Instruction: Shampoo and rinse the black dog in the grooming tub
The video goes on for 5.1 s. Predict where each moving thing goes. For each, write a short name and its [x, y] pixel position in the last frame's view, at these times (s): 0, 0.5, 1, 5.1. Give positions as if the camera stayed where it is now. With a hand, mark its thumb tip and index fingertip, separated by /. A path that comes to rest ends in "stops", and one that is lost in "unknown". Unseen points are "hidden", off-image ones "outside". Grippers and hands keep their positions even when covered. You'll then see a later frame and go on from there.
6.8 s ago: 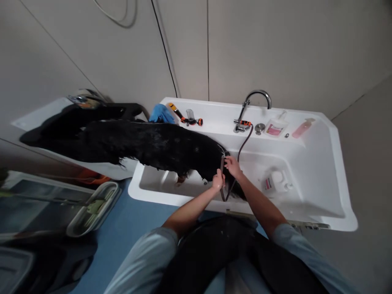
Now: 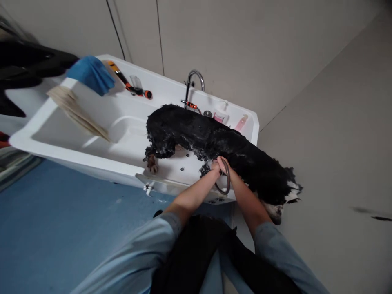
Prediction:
dark brown shower hose: [228, 181] [231, 173] [227, 163] [201, 188]
left hand: [217, 161]/[221, 163] [214, 141]/[204, 140] [197, 129]/[186, 121] unknown
right hand: [219, 155]/[217, 159] [227, 143]/[222, 141] [233, 134]/[231, 137] [198, 164]/[199, 167]

